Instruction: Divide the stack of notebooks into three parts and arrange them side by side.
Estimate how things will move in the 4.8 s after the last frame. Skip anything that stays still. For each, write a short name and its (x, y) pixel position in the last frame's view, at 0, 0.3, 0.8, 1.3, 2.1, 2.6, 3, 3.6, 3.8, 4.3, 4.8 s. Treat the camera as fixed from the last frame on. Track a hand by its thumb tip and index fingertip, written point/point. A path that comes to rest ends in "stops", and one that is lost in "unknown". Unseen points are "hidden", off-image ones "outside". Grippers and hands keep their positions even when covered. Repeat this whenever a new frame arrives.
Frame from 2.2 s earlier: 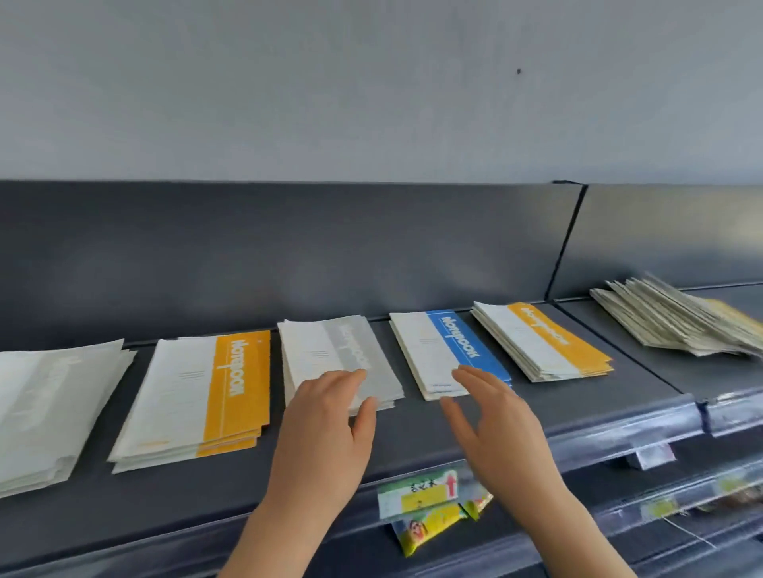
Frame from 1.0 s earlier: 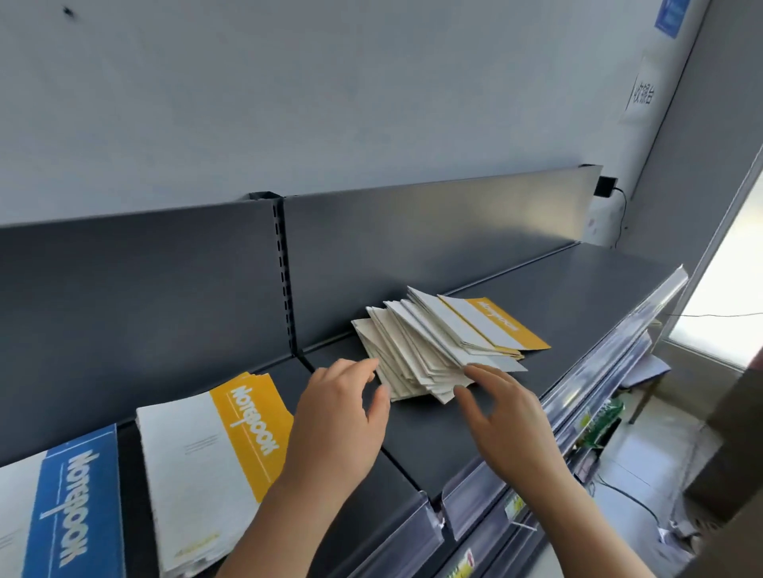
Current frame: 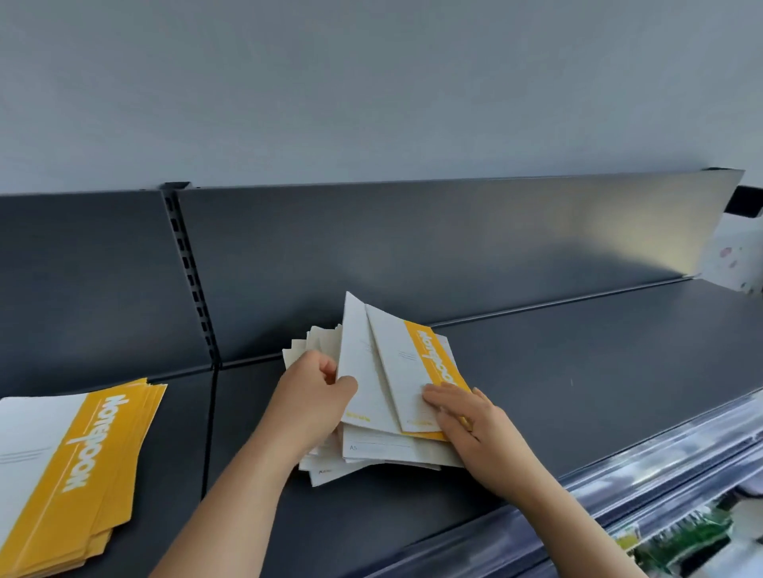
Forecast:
pair of yellow-and-white notebooks: (399, 369) (367, 379) (341, 382) (275, 360) outside outside outside outside outside outside outside
left hand: (347, 376)/(343, 378) (347, 384)/(352, 378) (320, 401)/(315, 379) (228, 392)/(229, 371) outside unknown
right hand: (435, 406)/(415, 388) (423, 401)/(396, 389) (418, 395)/(405, 382) (336, 386)/(348, 342) outside outside outside outside outside outside outside

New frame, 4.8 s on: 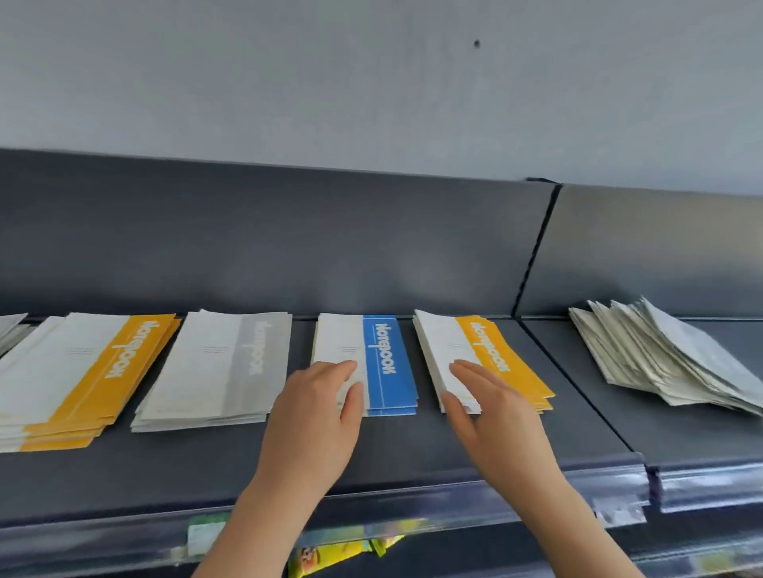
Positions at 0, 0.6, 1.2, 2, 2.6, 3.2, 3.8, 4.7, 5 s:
bunch of gray-and-white notebooks: (703, 349) (703, 349) (683, 344) (643, 350) (624, 338) (464, 355) (292, 377) (223, 361) (230, 362)
left hand: (359, 375)/(358, 345) (543, 350)/(536, 334) (661, 325)/(653, 339) (643, 345)/(628, 331) (615, 341)/(599, 335) (442, 377)/(437, 356) (235, 406)/(235, 380) (172, 368)/(163, 356) (195, 349)/(188, 322)
right hand: (444, 393)/(446, 363) (621, 383)/(619, 358) (739, 371)/(746, 387) (737, 367)/(717, 360) (690, 352)/(713, 330) (517, 368)/(517, 339) (336, 381)/(336, 352) (260, 367)/(271, 368) (288, 355)/(298, 333)

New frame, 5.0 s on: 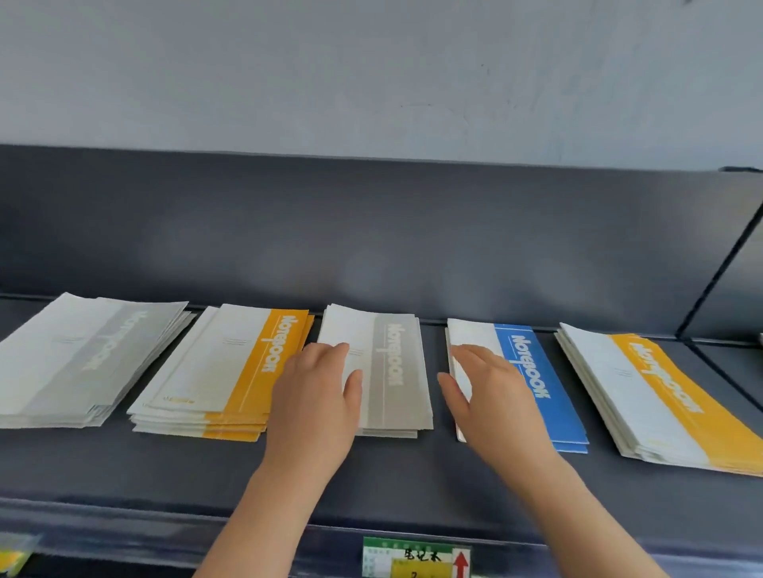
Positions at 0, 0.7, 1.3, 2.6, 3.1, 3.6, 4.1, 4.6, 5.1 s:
yellow-and-white notebook: outside outside outside outside outside outside outside (704, 400) (526, 397)
gray-and-white notebook: outside outside outside outside outside outside outside outside (626, 384)
left hand: (357, 357)/(345, 326) (700, 421)/(670, 384) outside outside outside outside outside (723, 420)/(718, 404) (520, 422)/(530, 398)
right hand: (445, 371)/(449, 345) outside outside outside outside outside outside outside (624, 422)/(621, 363)

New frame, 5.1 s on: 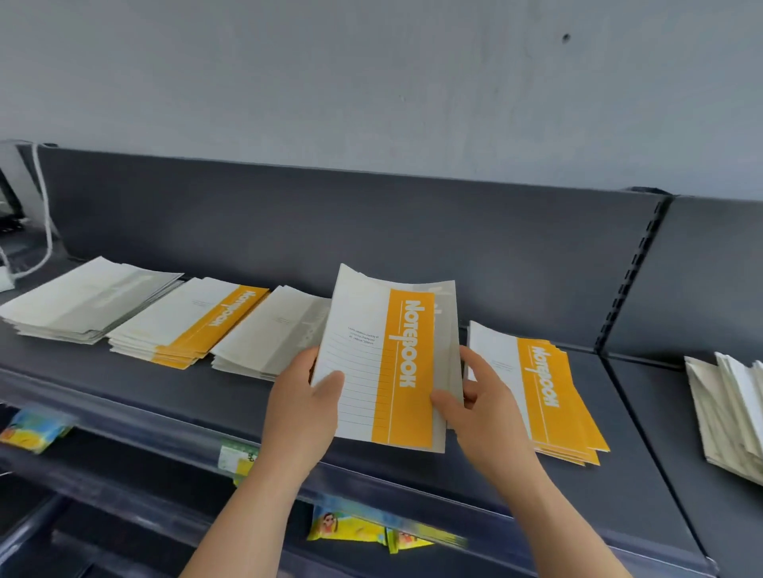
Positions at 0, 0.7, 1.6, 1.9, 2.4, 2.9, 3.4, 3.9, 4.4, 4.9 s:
yellow-and-white notebook: (377, 361) (265, 319) (228, 285) (200, 291) (190, 302) (199, 313) stops
gray-and-white notebook: (444, 355) (325, 315) (295, 325) stops
left hand: (336, 366)/(351, 351) (227, 323)/(244, 309) (205, 292)/(206, 280) (164, 294)/(157, 278) (156, 299)/(163, 287) (151, 290)/(167, 274) (226, 322)/(243, 308) (371, 391)/(384, 374) (499, 383)/(505, 364) (652, 398)/(656, 387)
right hand: (434, 384)/(456, 342) (317, 339)/(332, 312) (268, 309)/(294, 292) (222, 306)/(242, 287) (196, 306)/(212, 304) (196, 307)/(220, 291) (275, 352)/(303, 330) (452, 442)/(475, 408) (584, 445)/(606, 416) outside

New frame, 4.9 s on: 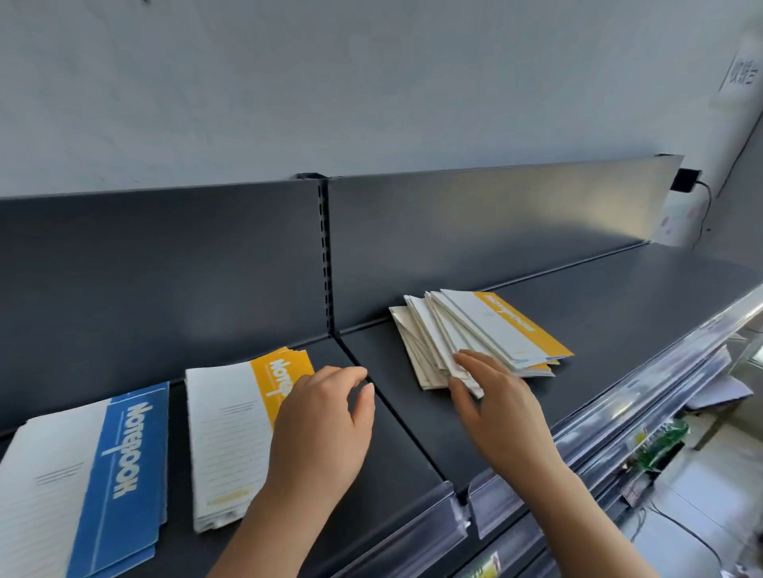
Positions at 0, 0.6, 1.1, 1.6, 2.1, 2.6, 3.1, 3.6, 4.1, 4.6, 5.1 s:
yellow-and-white notebook: (507, 325) (467, 333) (450, 342) (442, 348) (426, 349) (354, 370) (171, 451) (61, 483) (9, 485) outside outside
blue-and-white notebook: hidden (521, 311) (508, 320) (490, 316) (474, 310) (414, 327) (230, 390) (134, 440) (114, 467) stops
left hand: (367, 377)/(368, 361) (471, 334)/(463, 350) (455, 337)/(442, 329) (449, 346)/(431, 338) (434, 355)/(426, 334) (347, 385)/(340, 365) (111, 505)/(89, 467) outside outside outside unknown
right hand: (451, 378)/(450, 356) (516, 353)/(495, 345) (531, 340)/(528, 323) (525, 338)/(509, 329) (508, 339)/(492, 327) (430, 354)/(431, 327) (242, 419)/(243, 375) (128, 458)/(138, 453) (86, 468)/(107, 434) outside outside

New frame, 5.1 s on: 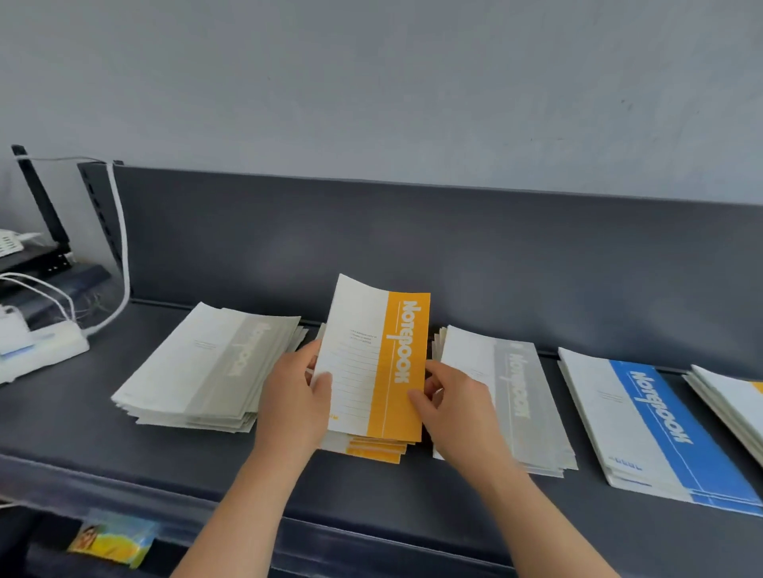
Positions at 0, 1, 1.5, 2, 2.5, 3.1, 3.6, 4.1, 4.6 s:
yellow-and-white notebook: (373, 360) (365, 375) stops
pair of yellow-and-white notebooks: outside outside outside outside outside outside outside outside (738, 421)
left hand: (324, 368)/(339, 336) (431, 395)/(430, 376) outside outside outside outside outside outside outside
right hand: (408, 381)/(411, 378) (506, 409)/(508, 381) outside outside outside outside outside outside outside

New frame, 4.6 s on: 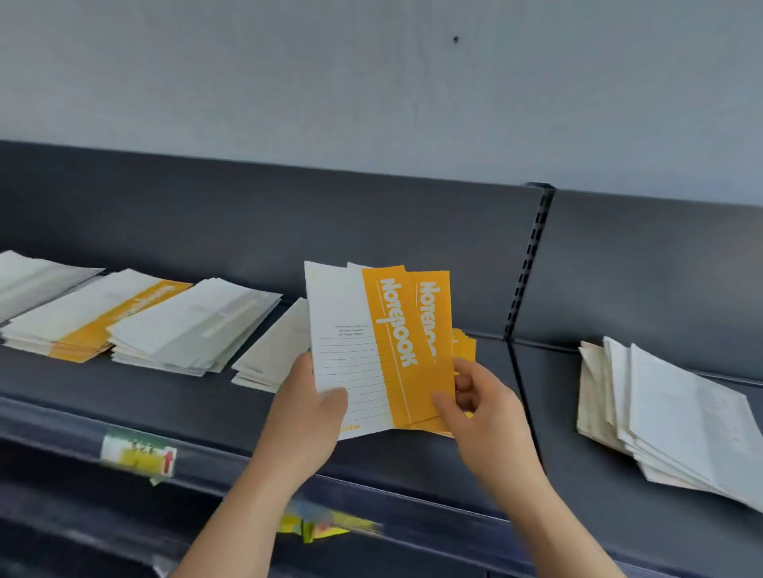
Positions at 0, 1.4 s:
pair of yellow-and-white notebooks: (381, 349) (71, 283)
left hand: (339, 382)/(351, 356) (30, 301)/(39, 277)
right hand: (434, 392)/(444, 358) (108, 300)/(104, 289)

